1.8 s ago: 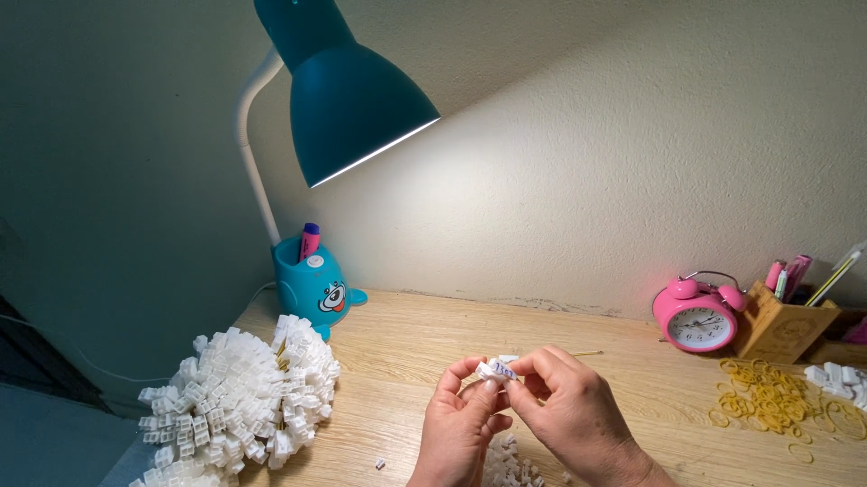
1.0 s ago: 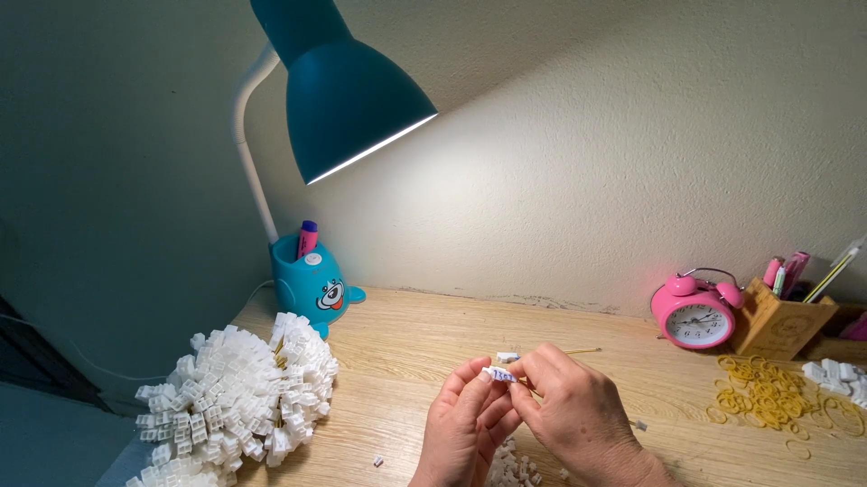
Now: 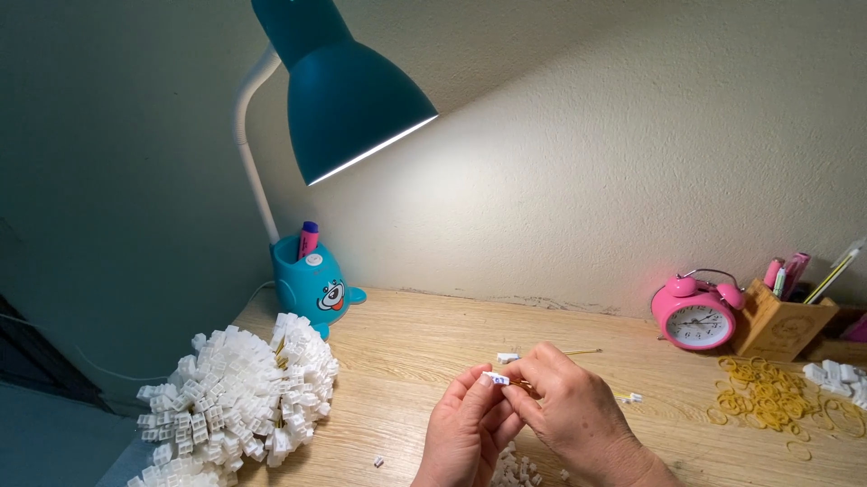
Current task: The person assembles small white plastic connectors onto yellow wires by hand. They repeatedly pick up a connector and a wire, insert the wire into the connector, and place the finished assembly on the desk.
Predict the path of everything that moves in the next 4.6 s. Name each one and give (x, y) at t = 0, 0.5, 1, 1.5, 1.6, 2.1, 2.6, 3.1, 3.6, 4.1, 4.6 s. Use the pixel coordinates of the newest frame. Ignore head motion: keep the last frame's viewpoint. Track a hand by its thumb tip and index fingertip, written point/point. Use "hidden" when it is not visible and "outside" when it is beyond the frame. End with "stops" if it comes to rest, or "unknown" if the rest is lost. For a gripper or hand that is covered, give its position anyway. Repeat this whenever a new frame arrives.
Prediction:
yellow wire assembly with blue-lettered white connector: (500, 379) (499, 379) (500, 380) (499, 381) (500, 381) (500, 383) (530, 413) (599, 441) (615, 473) (615, 484) (599, 428)
yellow wire assembly with plain white connector: (488, 376) (488, 376) (489, 377) (489, 378) (489, 379) (487, 378) (510, 387) (588, 426) (604, 467) (603, 481) (592, 429)
left hand: (489, 377)/(486, 372) (483, 378)/(486, 371) (498, 381)/(486, 370) (504, 387)/(488, 368) (504, 387)/(486, 368) (489, 380)/(486, 367) (504, 395)/(515, 362) (587, 420)/(598, 370) (605, 442)/(618, 385) (604, 452)/(612, 393) (600, 432)/(610, 428)
right hand: (507, 387)/(504, 385) (512, 388)/(506, 385) (510, 387)/(507, 387) (515, 390)/(511, 388) (513, 390)/(510, 388) (506, 389)/(501, 386) (559, 387)/(546, 365) (617, 409)/(589, 394) (614, 425)/(587, 438) (601, 438)/(604, 465) (606, 421)/(591, 415)

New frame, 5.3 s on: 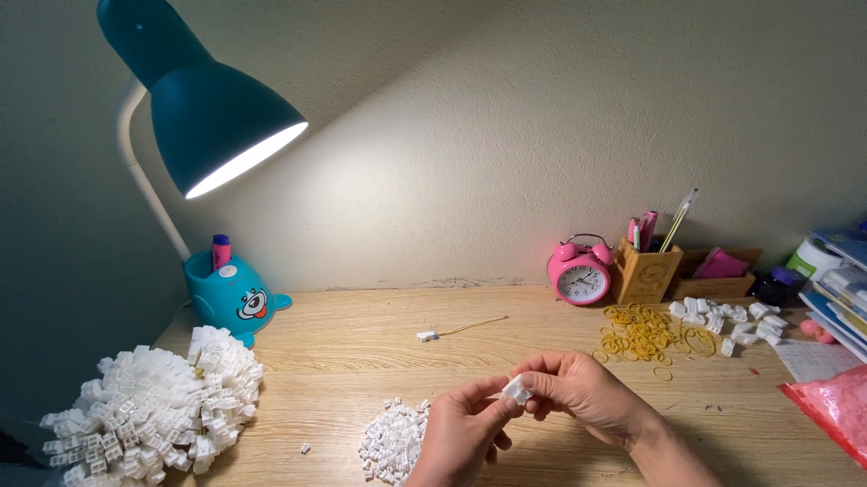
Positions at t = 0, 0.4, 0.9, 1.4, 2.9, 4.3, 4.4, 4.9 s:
yellow wire assembly with blue-lettered white connector: (519, 395) (520, 398) (519, 402) (518, 382) (531, 414) (527, 384) (526, 383) (520, 378)
yellow wire assembly with plain white connector: (511, 390) (513, 391) (512, 395) (515, 376) (523, 404) (522, 380) (522, 379) (519, 373)
left hand: (522, 400)/(514, 385) (507, 406)/(507, 419) (507, 407)/(506, 427) (473, 401)/(476, 402) (526, 417)/(520, 429) (470, 392)/(474, 389) (467, 392)/(472, 385) (460, 384)/(458, 378)
right hand: (520, 380)/(515, 383) (536, 372)/(527, 374) (530, 371)/(526, 381) (564, 351)/(557, 355) (540, 383)/(538, 393) (575, 365)/(570, 370) (575, 365)/(569, 368) (580, 359)/(572, 358)

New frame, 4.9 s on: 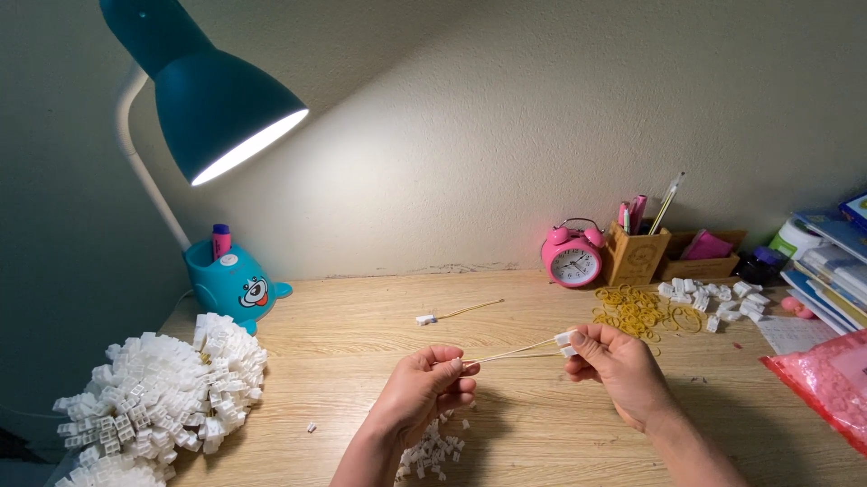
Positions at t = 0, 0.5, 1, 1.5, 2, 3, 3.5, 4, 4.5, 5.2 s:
left hand: (460, 363)/(458, 358) (451, 348)/(457, 353) stops

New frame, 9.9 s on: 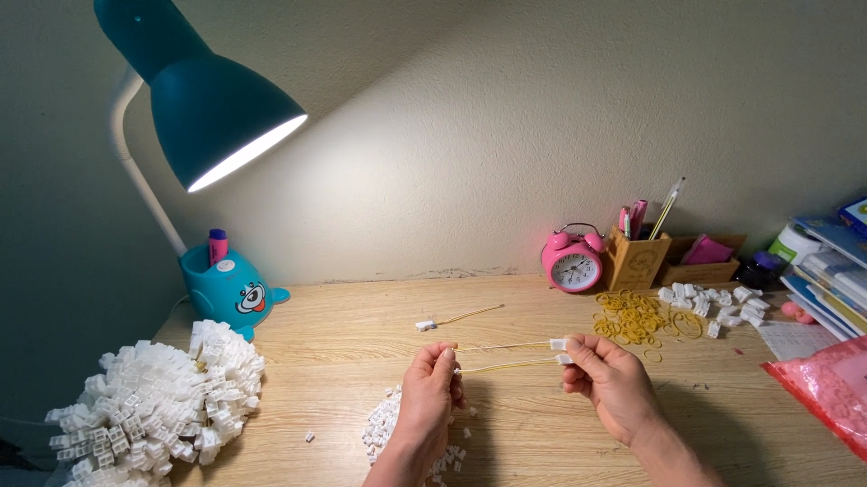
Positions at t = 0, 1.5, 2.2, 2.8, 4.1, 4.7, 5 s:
yellow wire assembly with blue-lettered white connector: (515, 364) (514, 364) (516, 363) (559, 344) (519, 407) stops
yellow wire assembly with plain white connector: (511, 346) (508, 348) (511, 349) (463, 336) (507, 350) stops
left hand: (449, 353)/(455, 349) (446, 347)/(456, 358) (447, 347)/(454, 359) (411, 337)/(421, 344) (452, 343)/(458, 356) stops
right hand: (570, 346)/(568, 344) (569, 347)/(566, 346) (572, 344)/(569, 348) (615, 330)/(611, 329) (553, 362)/(557, 353) (561, 367)/(568, 355) (562, 368)/(569, 356)

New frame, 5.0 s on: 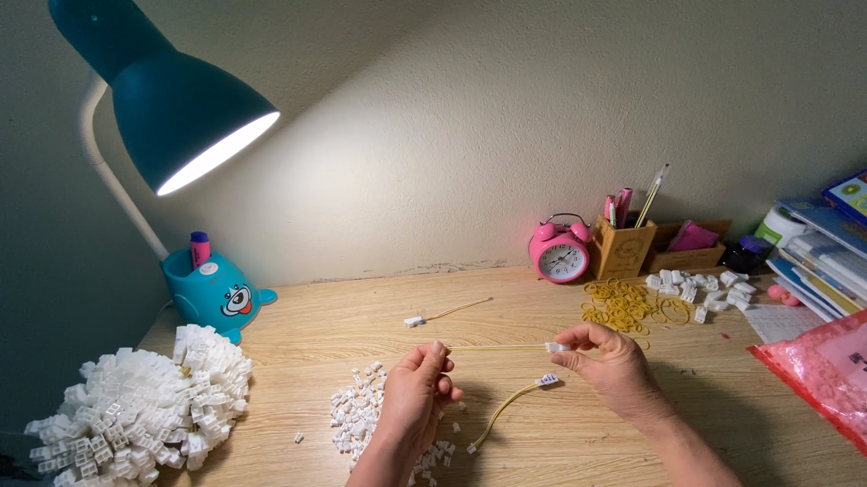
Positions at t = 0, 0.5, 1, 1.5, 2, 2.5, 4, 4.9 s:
yellow wire assembly with blue-lettered white connector: (509, 399) (509, 399) (509, 399) (509, 399) (521, 392) (540, 373) (518, 363) (512, 365)
yellow wire assembly with plain white connector: (501, 346) (502, 349) (502, 350) (512, 358) (516, 336) (504, 351) stops
left hand: (441, 341)/(445, 355) (440, 343)/(448, 356) (441, 343)/(446, 359) (463, 349)/(454, 335) (514, 410)/(498, 400) (523, 372)/(520, 382) (470, 376)/(471, 367) (451, 362)/(458, 370)
right hand: (552, 359)/(559, 347) (550, 360)/(559, 349) (550, 361)/(558, 350) (560, 368)/(560, 357) (561, 356)/(560, 343) (554, 354)/(550, 342) (570, 363)/(566, 353) (563, 367)/(558, 354)

